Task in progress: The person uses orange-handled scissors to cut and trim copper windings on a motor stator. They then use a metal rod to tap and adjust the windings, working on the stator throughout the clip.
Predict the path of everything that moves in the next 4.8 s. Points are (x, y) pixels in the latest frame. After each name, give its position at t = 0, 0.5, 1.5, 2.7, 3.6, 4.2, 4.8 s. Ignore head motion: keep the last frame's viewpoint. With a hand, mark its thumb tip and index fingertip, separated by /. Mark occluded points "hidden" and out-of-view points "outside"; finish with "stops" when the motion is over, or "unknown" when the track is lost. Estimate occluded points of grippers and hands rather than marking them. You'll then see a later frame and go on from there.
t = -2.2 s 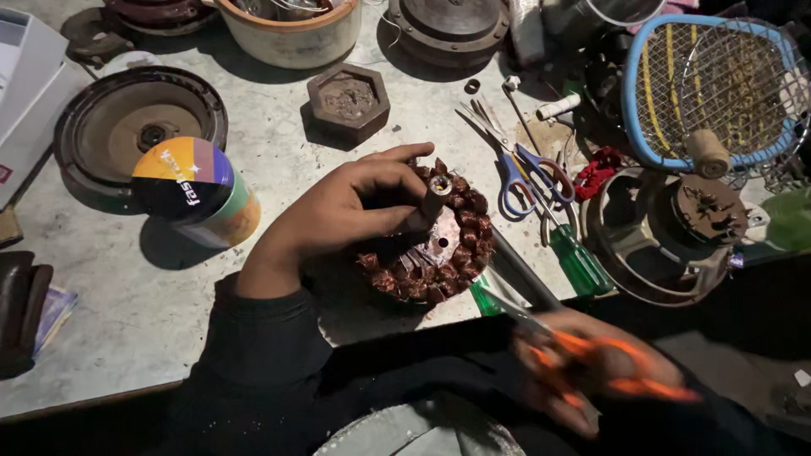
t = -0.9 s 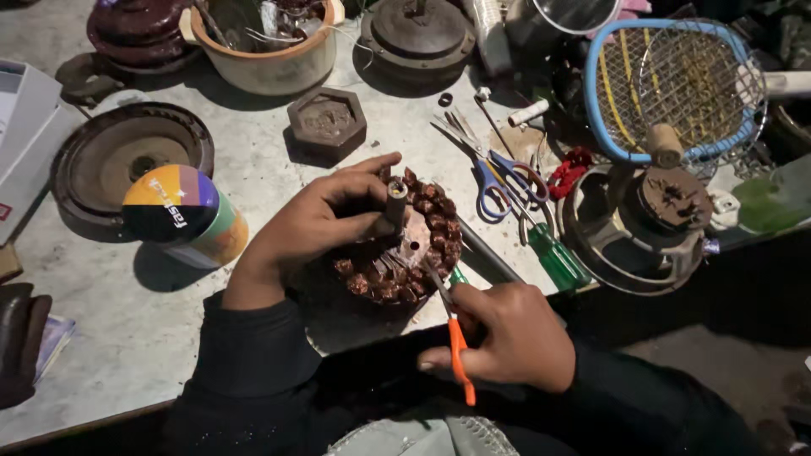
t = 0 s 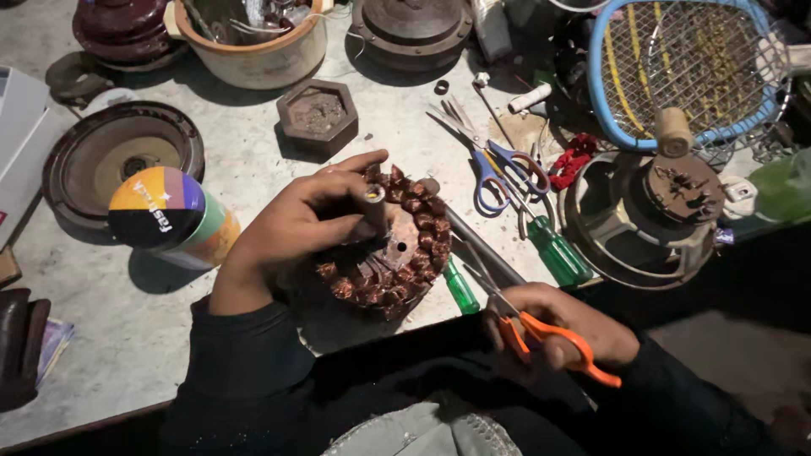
orange-handled scissors: (517, 319) (508, 297) (437, 310) (480, 295) (461, 316) (441, 331) (441, 329)
motor stator with copper windings: (387, 247) (389, 245) (371, 250) (370, 250) (364, 261) stops
left hand: (357, 228)/(369, 206) (376, 253)/(386, 190) (367, 254)/(391, 173) (362, 251)/(380, 165) (357, 257)/(392, 170) (355, 257)/(391, 174) (356, 247)/(381, 151)
right hand: (558, 353)/(505, 343) (529, 338)/(506, 321) (417, 336)/(441, 284) (497, 324)/(492, 325) (514, 306)/(457, 347) (456, 367)/(421, 344) (467, 349)/(423, 351)

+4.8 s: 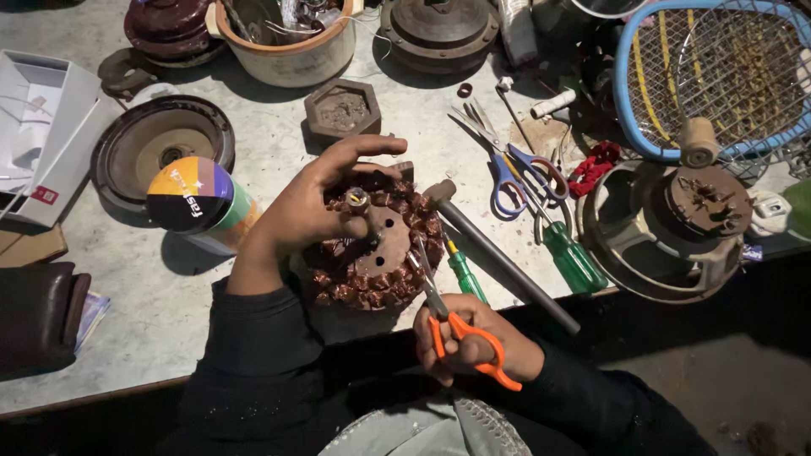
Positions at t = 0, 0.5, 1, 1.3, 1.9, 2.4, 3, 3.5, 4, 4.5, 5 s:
orange-handled scissors: (447, 322) (441, 333) (456, 313) (453, 309) (439, 322) (379, 407) (486, 325) (475, 310) (506, 330) (506, 327) (479, 341)
motor stator with copper windings: (375, 244) (386, 248) (386, 240) (384, 242) (381, 245) (394, 244) (398, 240) (408, 235) (403, 234) (400, 239) (394, 243)
left hand: (365, 235)/(397, 144) (397, 252)/(403, 161) (380, 228)/(401, 142) (380, 232)/(401, 151) (377, 233)/(399, 149) (393, 227)/(396, 152) (392, 223)/(404, 151) (395, 224)/(408, 155) (403, 233)/(391, 151) (381, 211)/(389, 193) (378, 222)/(390, 201)
right hand: (470, 343)/(429, 344) (429, 372)/(425, 351) (513, 309)/(423, 333) (509, 308)/(428, 348) (413, 348)/(448, 337) outside/(407, 403) (541, 335)/(471, 365) (525, 319)/(453, 345) (563, 356)/(473, 354) (545, 365)/(469, 346) (523, 367)/(450, 371)

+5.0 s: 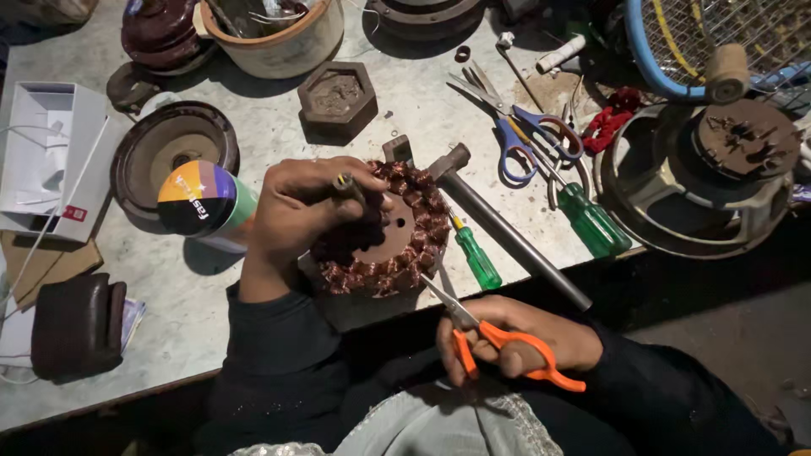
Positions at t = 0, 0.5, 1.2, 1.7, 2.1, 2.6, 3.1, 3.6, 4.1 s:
orange-handled scissors: (476, 329) (468, 337) (460, 335) (470, 311) (467, 307) (443, 328) (436, 340) (438, 318) (444, 322)
motor stator with copper windings: (380, 231) (380, 230) (368, 234) (367, 234) stops
left hand: (360, 210)/(373, 187) (358, 200)/(372, 180) (350, 193)/(365, 178) (346, 194)/(360, 177) (346, 192)/(358, 173) (355, 203)/(367, 189) (350, 203)/(357, 186) (354, 204)/(365, 190) (353, 205)/(363, 189)
right hand: (518, 357)/(452, 360) (502, 371)/(455, 368) (508, 348)/(454, 376) (552, 339)/(469, 355) (504, 303)/(464, 362) (457, 354)/(444, 368) (407, 372)/(447, 331) (469, 323)/(437, 357) (460, 370)/(447, 356)

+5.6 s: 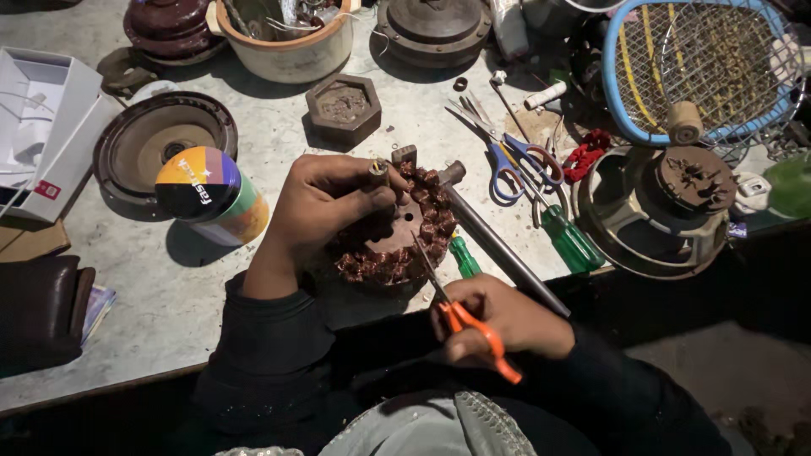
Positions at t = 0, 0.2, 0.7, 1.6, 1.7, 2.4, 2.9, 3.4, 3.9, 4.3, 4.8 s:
orange-handled scissors: (452, 310) (447, 317) (453, 312) (441, 315) (434, 322) (491, 343) (487, 316) (455, 319) (442, 322) (444, 339) (480, 346)
motor stator with copper windings: (392, 227) (394, 229) (395, 229) (391, 230) (390, 230) (404, 224) (414, 226) (409, 226) (415, 233) stops
left hand: (390, 198)/(398, 184) (390, 197)/(400, 184) (390, 197)/(399, 184) (385, 202)/(393, 187) (386, 199)/(394, 185) (393, 193)/(401, 180) (399, 200)/(406, 187) (400, 205)/(404, 191) (401, 217)/(407, 204) stops
right hand: (447, 361)/(450, 340) (425, 356)/(458, 332) (457, 354)/(442, 337) (418, 355)/(448, 339) (408, 361)/(445, 339) (544, 378)/(476, 380) (515, 353)/(478, 355) (454, 378)/(448, 343) (415, 359)/(468, 319) (435, 377)/(470, 328) (498, 395)/(475, 382)

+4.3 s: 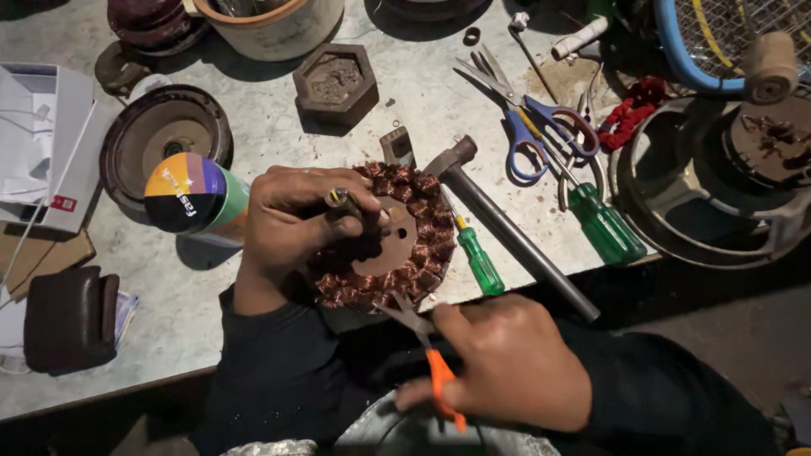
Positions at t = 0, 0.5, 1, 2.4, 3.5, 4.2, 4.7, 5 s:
orange-handled scissors: (432, 351) (466, 367) (433, 375) (419, 355) (480, 347) (477, 351) (527, 264) (545, 225)
motor stator with copper windings: (383, 238) (380, 242) (368, 239) (365, 239) (369, 234) (365, 241) (361, 248) (348, 256)
left hand: (361, 227)/(370, 204) (363, 222)/(372, 203) (353, 211)/(365, 192) (350, 212)/(363, 193) (352, 210)/(361, 189) (353, 214)/(364, 191) (352, 225)/(356, 183) (305, 236)/(333, 177)
right hand: (421, 395)/(461, 339) (483, 431)/(465, 402) (444, 354)/(476, 407) (422, 405)/(439, 370) (523, 402)/(482, 367) (497, 408)/(516, 352) (562, 236)/(556, 152) (590, 235)/(553, 163)

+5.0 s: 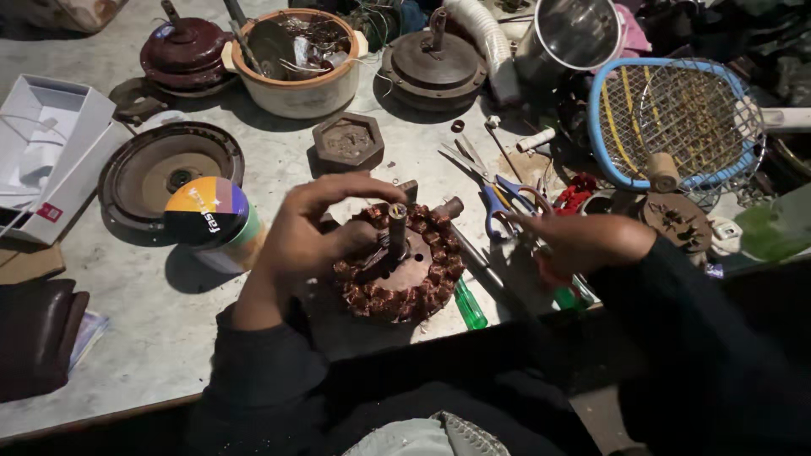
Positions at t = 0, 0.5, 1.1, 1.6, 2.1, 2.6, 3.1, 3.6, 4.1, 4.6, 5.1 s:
orange-handled scissors: (539, 253) (512, 233) (401, 115) (389, 132) (489, 168) (451, 235) stops
motor stator with copper windings: (399, 262) (396, 261) (395, 265) (395, 265) (395, 265) (395, 265) (391, 255) (421, 169) (386, 183) (365, 178) (375, 209)
hexagonal brown block: (347, 143) (347, 143) (355, 133) (341, 141) (360, 145) (327, 143) (308, 151) stops
left hand: (377, 240)/(392, 203) (390, 254)/(396, 210) (362, 164)/(360, 143) (342, 157)/(337, 152) (357, 159)/(356, 124) (348, 158)/(358, 139) (334, 149)/(330, 105) (380, 211)/(397, 175) (369, 196)/(376, 167) (324, 186)/(318, 164) (358, 203)/(352, 193)
right hand: (552, 281)/(521, 226) (528, 244)/(514, 208) (382, 153)/(395, 122) (357, 168)/(374, 130) (468, 184)/(494, 159) (465, 196)/(466, 170) (419, 240)/(422, 206) (470, 169)/(481, 145) (442, 182)/(448, 160) (436, 207)/(439, 179) (437, 257)/(430, 226)

